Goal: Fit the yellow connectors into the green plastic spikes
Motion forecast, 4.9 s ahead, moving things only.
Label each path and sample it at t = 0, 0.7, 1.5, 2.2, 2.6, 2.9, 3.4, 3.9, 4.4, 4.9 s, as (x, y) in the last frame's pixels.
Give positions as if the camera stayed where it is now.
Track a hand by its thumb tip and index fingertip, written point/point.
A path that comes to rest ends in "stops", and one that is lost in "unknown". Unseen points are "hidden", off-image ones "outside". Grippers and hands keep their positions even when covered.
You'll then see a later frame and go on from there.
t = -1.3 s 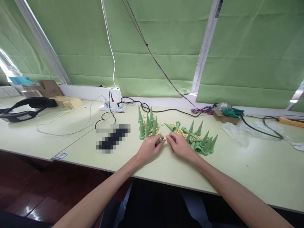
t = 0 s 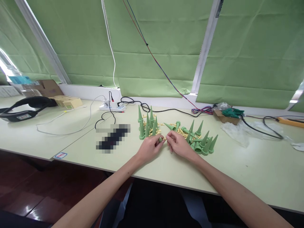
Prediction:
green plastic spike: (160, 140) (161, 141) (162, 143) (158, 138) (158, 136) (158, 136) (158, 133) stops
green plastic spike: (170, 127) (170, 127) (170, 127) (170, 127) (170, 127) (170, 127) (170, 127) (167, 125) (164, 118) (161, 135)
left hand: (164, 141)/(164, 142) (162, 140)/(165, 140) (162, 143)/(166, 143) (163, 139)/(158, 144) (162, 139)/(157, 140) (161, 139)/(158, 138) (163, 139)/(157, 142) (167, 147)/(161, 154) (165, 141)/(158, 149) (164, 137)/(159, 140)
right hand: (166, 136)/(168, 141) (166, 136)/(167, 139) (167, 134)/(172, 145) (167, 133)/(171, 145) (165, 137)/(171, 146) (165, 139)/(167, 144) (171, 120)/(172, 120) (170, 129)/(168, 126) (166, 122)/(167, 121) (166, 143)/(164, 138)

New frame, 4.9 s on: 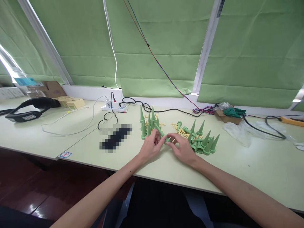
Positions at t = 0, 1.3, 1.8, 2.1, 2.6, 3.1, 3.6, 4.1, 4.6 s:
left hand: (165, 137)/(160, 140) (167, 142)/(161, 146) (167, 142)/(160, 146) (167, 142)/(160, 146) (167, 142)/(160, 146) (167, 142)/(160, 146) (167, 142)/(160, 147) (167, 142)/(160, 146) (166, 137)/(158, 144)
right hand: (167, 143)/(166, 138) (175, 142)/(171, 136) (175, 130)/(171, 128) (175, 129)/(172, 126) (174, 129)/(172, 126) (175, 131)/(170, 129) (173, 136)/(169, 135) (172, 136)/(169, 134) (171, 140)/(171, 139)

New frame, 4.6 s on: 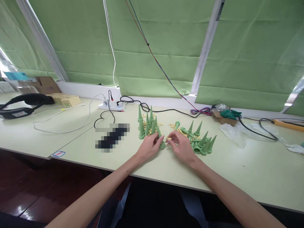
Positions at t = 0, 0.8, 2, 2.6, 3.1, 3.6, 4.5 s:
green plastic spike: (161, 138) (161, 138) (160, 138) (162, 138) (164, 139) (166, 143) (164, 136)
right hand: (169, 139)/(169, 139) (167, 141)/(168, 142) (166, 142)/(166, 143) (167, 141)/(170, 149) (169, 136)/(170, 141) (170, 135)/(173, 144) (170, 136)/(170, 142)

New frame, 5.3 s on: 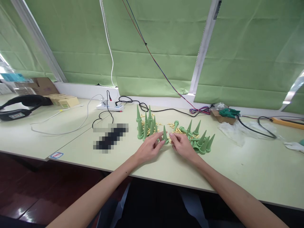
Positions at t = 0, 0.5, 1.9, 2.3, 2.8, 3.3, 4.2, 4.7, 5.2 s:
green plastic spike: (165, 136) (164, 142) (163, 138) (165, 136) (165, 134) (163, 137) (166, 141) (165, 135) (162, 140)
left hand: (164, 141)/(166, 135) (162, 137)/(156, 146) (158, 135)/(157, 146) (165, 141)/(164, 141) (165, 141)/(164, 134) (161, 136)/(160, 148) (166, 144)/(162, 142) (163, 139)/(162, 136) (158, 134)/(156, 149)
right hand: (170, 133)/(175, 145) (168, 136)/(169, 143) (168, 136)/(168, 143) (169, 135)/(174, 145) (170, 132)/(175, 143) (168, 136)/(169, 144) (170, 134)/(174, 144) (170, 132)/(173, 142) (167, 137)/(169, 145)

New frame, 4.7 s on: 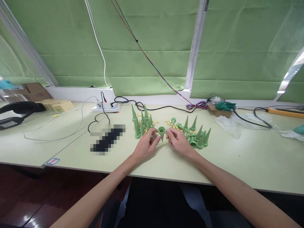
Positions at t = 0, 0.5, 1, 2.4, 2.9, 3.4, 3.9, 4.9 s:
green plastic spike: (162, 133) (159, 139) (162, 136) (162, 142) (163, 141) (161, 143) (159, 147) (158, 146)
small yellow connector: (167, 135) (164, 138) (166, 137) (165, 137) (165, 138) (163, 139) (162, 140) hidden
left hand: (160, 137)/(159, 134) (155, 133)/(154, 147) (160, 138)/(159, 141) (161, 138)/(154, 145) (162, 140)/(157, 144) (160, 137)/(161, 133) (159, 137)/(163, 138) (159, 137)/(164, 136)
right hand: (167, 129)/(170, 139) (164, 135)/(166, 143) (165, 133)/(171, 141) (165, 133)/(170, 141) (164, 132)/(170, 141) (159, 138)/(167, 144) (159, 142)/(167, 146) (160, 139)/(167, 147)

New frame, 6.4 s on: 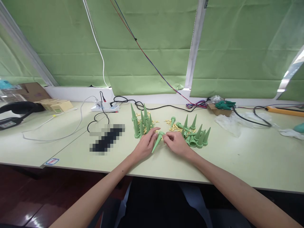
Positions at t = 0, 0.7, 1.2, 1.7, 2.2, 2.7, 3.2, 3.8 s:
left hand: (156, 135)/(160, 130) (160, 138)/(154, 143) (160, 141)/(154, 144) (160, 141)/(155, 142) (161, 140)/(156, 137) (161, 142)/(157, 144) (162, 143)/(159, 144) (158, 141)/(160, 140)
right hand: (163, 136)/(169, 144) (163, 132)/(167, 143) (167, 129)/(167, 134) (170, 138)/(166, 140) (170, 138)/(166, 140) (165, 131)/(165, 135) (163, 133)/(163, 137) (163, 132)/(162, 135)

